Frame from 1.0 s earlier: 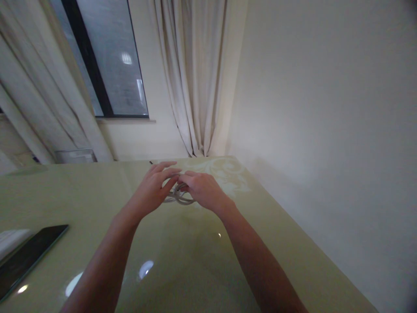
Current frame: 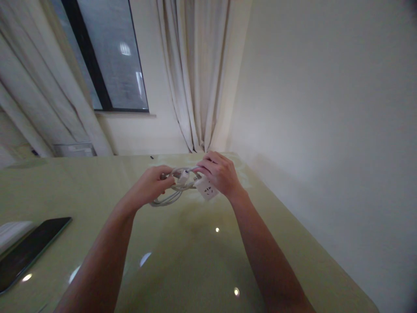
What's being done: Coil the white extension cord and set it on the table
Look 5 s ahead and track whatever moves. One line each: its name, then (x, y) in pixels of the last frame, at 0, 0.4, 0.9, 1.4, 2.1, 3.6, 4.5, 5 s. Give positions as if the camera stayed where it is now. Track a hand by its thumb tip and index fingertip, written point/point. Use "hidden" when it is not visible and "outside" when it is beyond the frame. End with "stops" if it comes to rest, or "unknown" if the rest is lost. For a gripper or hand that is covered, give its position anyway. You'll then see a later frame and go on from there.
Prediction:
white extension cord with power strip: (182, 184) (186, 182) (194, 174) (187, 175) (164, 173) (191, 184) (190, 184) (193, 187)
left hand: (176, 179)/(181, 181) (172, 178)/(176, 177) (179, 171)/(176, 171) (146, 156)/(143, 170) (126, 150)/(126, 147) (182, 170)/(182, 176) (194, 185)/(196, 159) (183, 184)/(197, 164)
right hand: (193, 168)/(197, 169) (215, 145)/(217, 149) (251, 144)/(246, 147) (250, 150)/(247, 153) (175, 178)/(173, 159) (206, 146)/(201, 152) (190, 161)/(194, 162) (192, 163)/(198, 164)

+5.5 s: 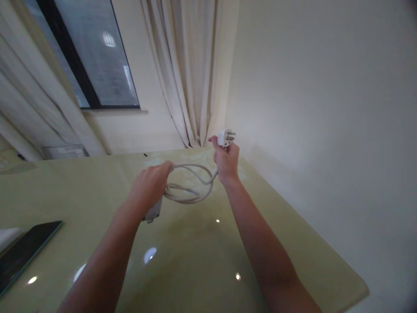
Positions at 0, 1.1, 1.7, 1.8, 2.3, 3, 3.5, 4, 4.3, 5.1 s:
white extension cord with power strip: (188, 184) (177, 163) (179, 167) (182, 166) (185, 169) (177, 169) (178, 168) (177, 171) (174, 173) (169, 169)
left hand: (169, 171)/(171, 172) (167, 157)/(161, 162) (162, 151)/(159, 153) (161, 149)/(158, 151) (163, 146)/(164, 146) (162, 147)/(165, 147) (163, 147)/(165, 146) (162, 146)/(164, 145) (162, 147)/(164, 145) (154, 145)/(158, 142)
right hand: (212, 134)/(206, 141) (212, 133)/(209, 123) (219, 130)/(199, 150) (214, 133)/(198, 152) (166, 170)/(180, 175) (178, 155)/(180, 165) (193, 142)/(188, 160) (178, 162)/(192, 152) (168, 174)/(174, 166) (162, 174)/(174, 177)

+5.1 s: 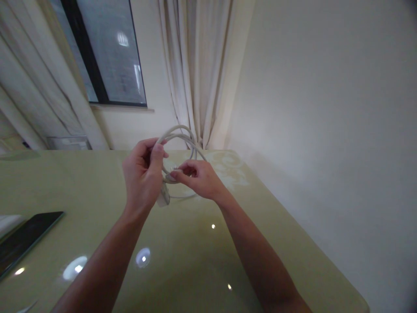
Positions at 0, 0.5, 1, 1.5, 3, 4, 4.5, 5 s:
white extension cord with power strip: (175, 170) (172, 172) (172, 173) (172, 176) (169, 173) (171, 168) (174, 163) (170, 159)
left hand: (163, 144)/(167, 142) (158, 140)/(158, 148) (175, 153)/(163, 150) (176, 159)/(174, 148) (171, 149)/(169, 161) (147, 144)/(145, 157) (150, 147)/(149, 161) (136, 147)/(144, 151)
right hand: (168, 174)/(178, 178) (174, 182)/(175, 172) (178, 182)/(179, 177) (180, 179)/(181, 173) (184, 155)/(192, 164) (188, 173)/(196, 184) (212, 157)/(219, 168) (250, 131)/(252, 154)

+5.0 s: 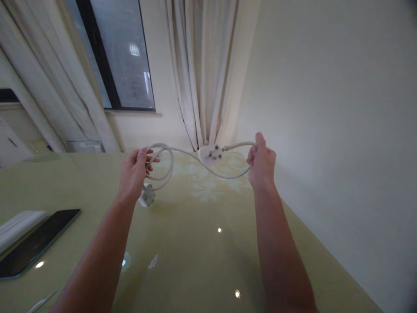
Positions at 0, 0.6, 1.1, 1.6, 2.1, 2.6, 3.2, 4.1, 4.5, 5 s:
white extension cord with power strip: (177, 161) (190, 163) (186, 171) (186, 173) (191, 177) (185, 171) (179, 165) (197, 175) (200, 177) (208, 187)
left hand: (146, 149)/(153, 153) (175, 154)/(175, 162) (164, 149)/(167, 157) (186, 168)/(185, 179) (188, 160)/(189, 173) (159, 151)/(172, 154) (141, 143)/(152, 149) (178, 157)/(179, 165) (181, 160)/(182, 170) (191, 163)/(193, 173)
right hand: (256, 133)/(258, 155) (245, 131)/(242, 156) unknown

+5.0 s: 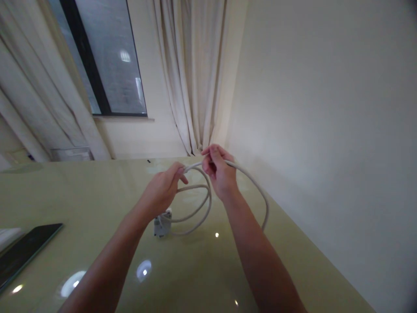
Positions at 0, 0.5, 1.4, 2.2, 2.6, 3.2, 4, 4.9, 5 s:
white extension cord with power strip: (199, 193) (192, 198) (174, 200) (169, 202) (166, 203) (165, 203) (178, 215) stops
left hand: (181, 169)/(184, 179) (170, 159)/(173, 165) (172, 162)/(174, 167) (163, 160)/(166, 165) (157, 161)/(156, 160) (154, 166)/(155, 157) (141, 179)/(140, 171) (151, 224)/(163, 208) (153, 222)/(163, 212)
right hand: (215, 142)/(205, 154) (198, 150)/(197, 155) (184, 156)/(181, 167) (193, 153)/(193, 154) (185, 161)/(189, 157) (190, 159)/(194, 155) (249, 138)/(239, 136) stops

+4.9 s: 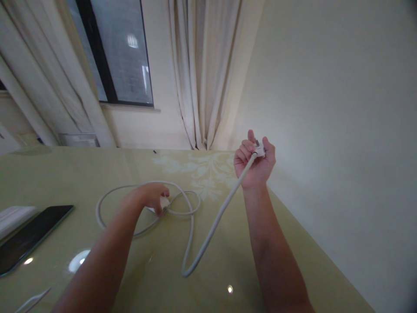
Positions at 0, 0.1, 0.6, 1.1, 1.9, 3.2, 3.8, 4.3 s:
white extension cord with power strip: (186, 209) (186, 209) (187, 202) (181, 192) (175, 195) (195, 195) (215, 199) (223, 190)
left hand: (157, 213)/(168, 198) (158, 211)/(168, 202) (171, 193)/(174, 193) (169, 157)/(169, 159) (191, 157)/(191, 160) (203, 172)/(203, 154) (217, 256)/(234, 203) (225, 220)/(217, 183)
right hand: (265, 133)/(253, 132) (264, 133)/(253, 132) (259, 132)/(252, 132) (225, 154)/(240, 135) (187, 186)/(187, 139) (200, 163)/(217, 124) (298, 142)/(277, 141) (346, 154)/(308, 148)

